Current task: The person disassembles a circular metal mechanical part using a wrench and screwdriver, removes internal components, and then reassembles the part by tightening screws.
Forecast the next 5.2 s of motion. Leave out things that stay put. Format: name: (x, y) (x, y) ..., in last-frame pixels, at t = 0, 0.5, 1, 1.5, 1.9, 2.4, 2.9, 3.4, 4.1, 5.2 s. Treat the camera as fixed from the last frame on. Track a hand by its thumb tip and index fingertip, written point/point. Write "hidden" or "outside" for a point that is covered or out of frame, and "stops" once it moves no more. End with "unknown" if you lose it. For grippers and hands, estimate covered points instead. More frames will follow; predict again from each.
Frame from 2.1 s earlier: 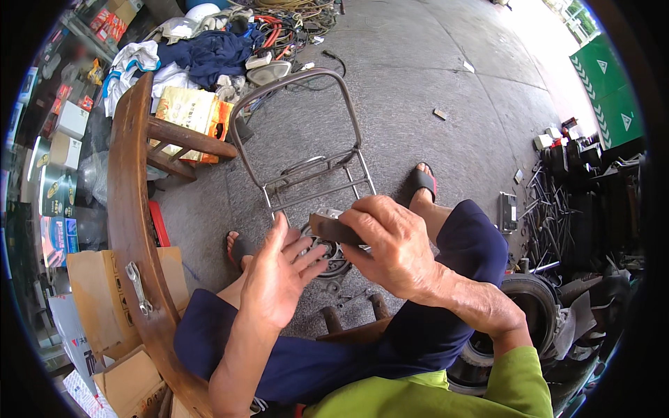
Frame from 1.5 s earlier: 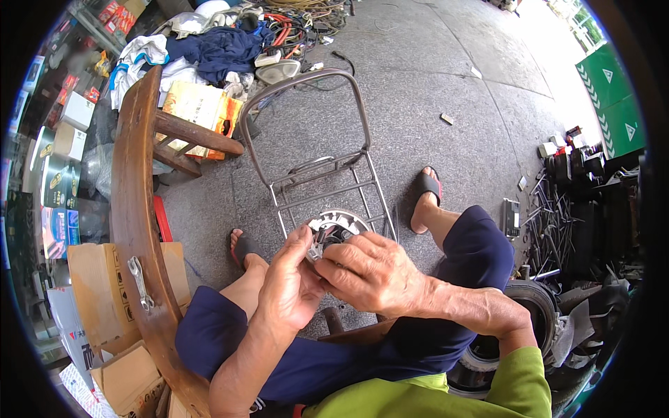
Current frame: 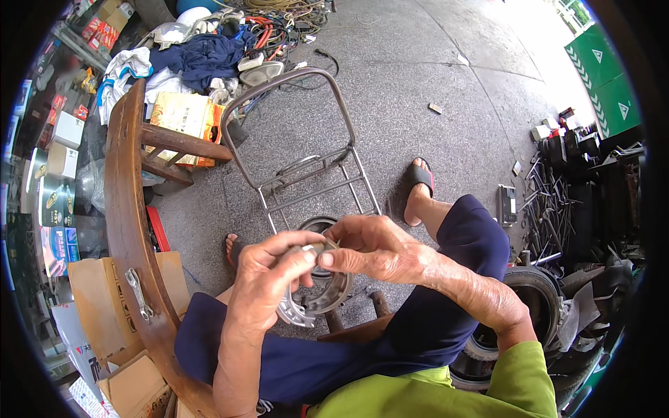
silver brake shoe ring: (314, 284) (321, 291) (330, 232) (307, 221) (312, 276) (358, 289) (346, 289) (348, 290) (354, 284) (330, 268)
left hand: (310, 254)/(320, 241) (310, 262)/(320, 250) (252, 208)/(286, 210) (269, 216)/(298, 226) (284, 278)/(307, 283) (351, 281)/(352, 286) (334, 281)/(338, 282) (335, 282)/(340, 285) (336, 285)/(342, 279) (332, 278)/(318, 267)
right hand: (321, 260)/(326, 250) (325, 266)/(336, 275) (358, 202)/(346, 214) (337, 208)/(327, 216) (321, 208)/(320, 221) (325, 220)/(327, 210) (338, 214)/(346, 211) (352, 239)/(349, 228) (345, 269)/(353, 260) (350, 285)/(338, 267)

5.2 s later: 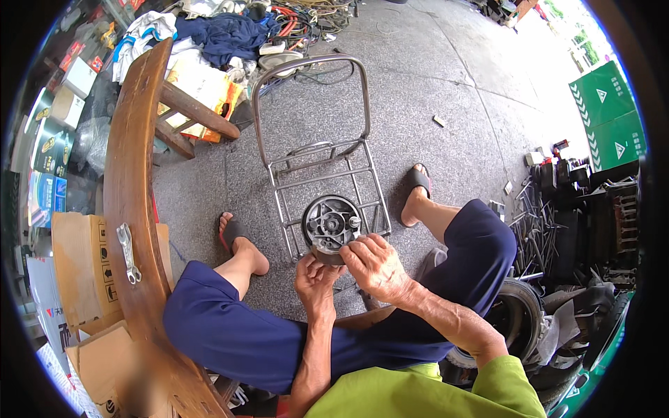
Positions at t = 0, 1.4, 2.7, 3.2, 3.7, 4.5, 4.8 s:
silver brake shoe ring: (334, 251) (335, 240) (326, 231) (322, 228) (325, 222) (322, 238) (319, 242)
round dark brake backing plate: (331, 223) (331, 223) (333, 221) (334, 223) (332, 226) (328, 244) (326, 242)
left hand: (334, 262)/(320, 250) (334, 256)/(316, 245) (332, 242)/(317, 230) (336, 234)/(320, 226) (331, 238)/(322, 229) (326, 249)/(320, 249) (326, 255)/(318, 250)
right hand: (353, 269)/(345, 248) (346, 266)/(338, 247) (336, 241)/(320, 216) (316, 216)/(327, 218) (312, 197)/(327, 212) (305, 217)/(317, 216) (301, 228)/(318, 227)

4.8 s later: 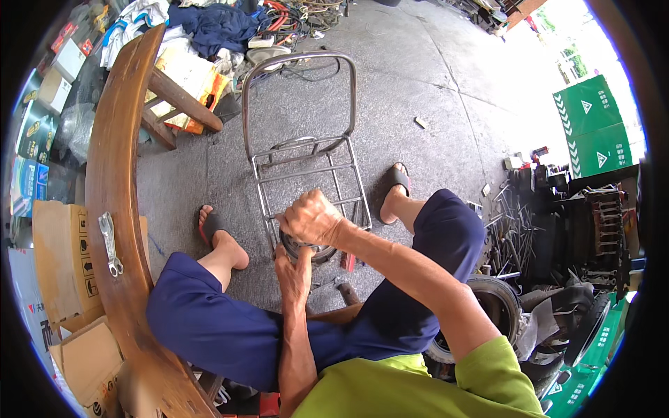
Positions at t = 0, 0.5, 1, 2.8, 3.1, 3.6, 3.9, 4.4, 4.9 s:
silver brake shoe ring: (301, 236) (298, 245) (299, 238) (310, 244) (307, 243) (306, 245) (306, 243) (311, 247) (312, 249)
round dark brake backing plate: (308, 236) (308, 243) (304, 240) (319, 249) (316, 248) (314, 248) (315, 248) (318, 249) (318, 252)
left hand: (308, 249)/(300, 244) (310, 248)/(279, 238) (305, 250)/(281, 241) (302, 252)/(301, 246) (297, 254)/(297, 249) (296, 255)/(298, 250) (299, 255)/(299, 248) (305, 255)/(299, 243) (304, 260)/(299, 244)
right hand: (284, 221)/(301, 221) (283, 233)/(297, 231) (273, 221)/(280, 218) (287, 233)/(304, 223) (282, 233)/(300, 225) (279, 230)/(298, 224) (285, 233)/(304, 223) (293, 238)/(307, 225) (285, 232)/(300, 223)

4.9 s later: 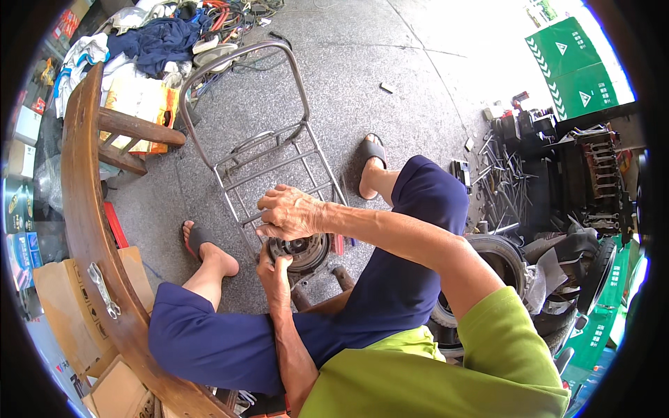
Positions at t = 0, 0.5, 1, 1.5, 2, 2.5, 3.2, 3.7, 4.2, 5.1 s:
silver brake shoe ring: (293, 245) (297, 244) (300, 242) (300, 243) (300, 243) (307, 240) (305, 240) (298, 244) (283, 235) (281, 237)
round dark brake backing plate: (299, 247) (300, 246) (302, 244) (301, 245) (301, 245) (307, 243) (310, 239) (306, 241) (292, 239) (282, 242)
left hand: (287, 257)/(280, 241) (288, 258)/(281, 243) (296, 260)/(278, 239) (297, 262)/(279, 240) (296, 261)/(278, 237) (302, 259)/(285, 234) (298, 264)/(282, 236) (304, 262)/(282, 238) (259, 247)/(280, 247) (279, 253)/(251, 240)
right hand: (261, 234)/(275, 221) (262, 224)/(280, 211) (268, 221)/(280, 208) (270, 222)/(280, 208) (273, 221)/(281, 212) (292, 190)/(294, 190) (315, 255)/(333, 234) (309, 257)/(329, 231) (322, 240)/(318, 233) (308, 263)/(302, 264)

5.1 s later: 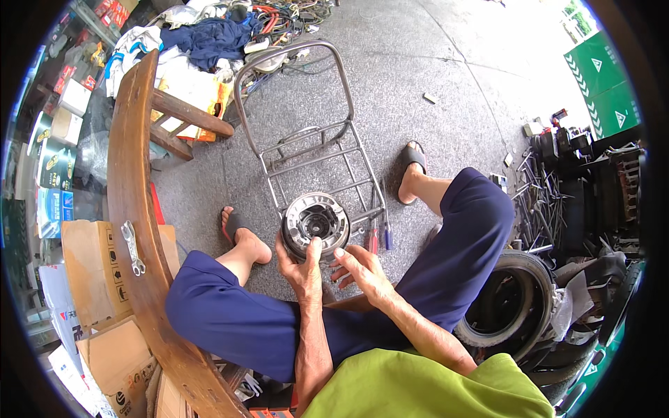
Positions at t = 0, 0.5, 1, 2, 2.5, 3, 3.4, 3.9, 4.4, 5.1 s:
silver brake shoe ring: (316, 223) (307, 213) (307, 217) (312, 208) stops
round dark brake backing plate: (316, 228) (307, 217) (307, 219) (312, 210) stops
long blue-handled screwdriver: (386, 222) (386, 222) (381, 196) (296, 220) (313, 218) (281, 214) (253, 226) (313, 218) (432, 75) (464, 104)
left hand: (312, 240)/(287, 226) (305, 233)/(279, 227) (332, 253)/(286, 250) (327, 239)/(293, 228) (326, 238)/(292, 226) (325, 239)/(295, 228) (325, 239)/(295, 227) (327, 239)/(299, 227) (252, 271)/(254, 241) (362, 339)/(507, 195)
right hand: (339, 251)/(333, 255) (366, 238)/(364, 244) (383, 232)/(391, 223) (357, 210)/(357, 204) (356, 200)/(352, 195) (322, 190)/(318, 180) (312, 205)/(310, 195) (349, 196)/(347, 189) (412, 84)/(409, 104) (446, 101)/(439, 121)

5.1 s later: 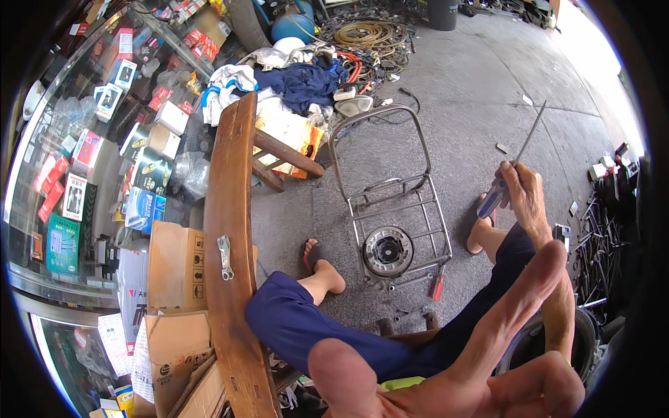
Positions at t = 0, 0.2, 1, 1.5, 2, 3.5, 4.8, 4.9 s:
long blue-handled screwdriver: (510, 169) (510, 167) (479, 177) (475, 178) (474, 181) (475, 185) (484, 264) (467, 277)
flat silver wrench: (225, 257) (225, 257) (225, 257) (225, 257) (225, 257) (225, 257) (247, 253) (304, 253)
left hand: (398, 320)/(504, 250) (373, 318)/(472, 250) (339, 335)/(423, 270) (341, 348)/(417, 287) (361, 356)/(432, 295) (332, 238)/(321, 221) (256, 258)/(251, 240) (307, 265)/(301, 245)
right hand: (504, 161)/(500, 179) (500, 159)/(497, 176) (467, 176)/(471, 188) (465, 178)/(470, 191) (464, 179)/(468, 191) (464, 187)/(467, 195) (479, 252)/(472, 270) (456, 269)/(450, 285)

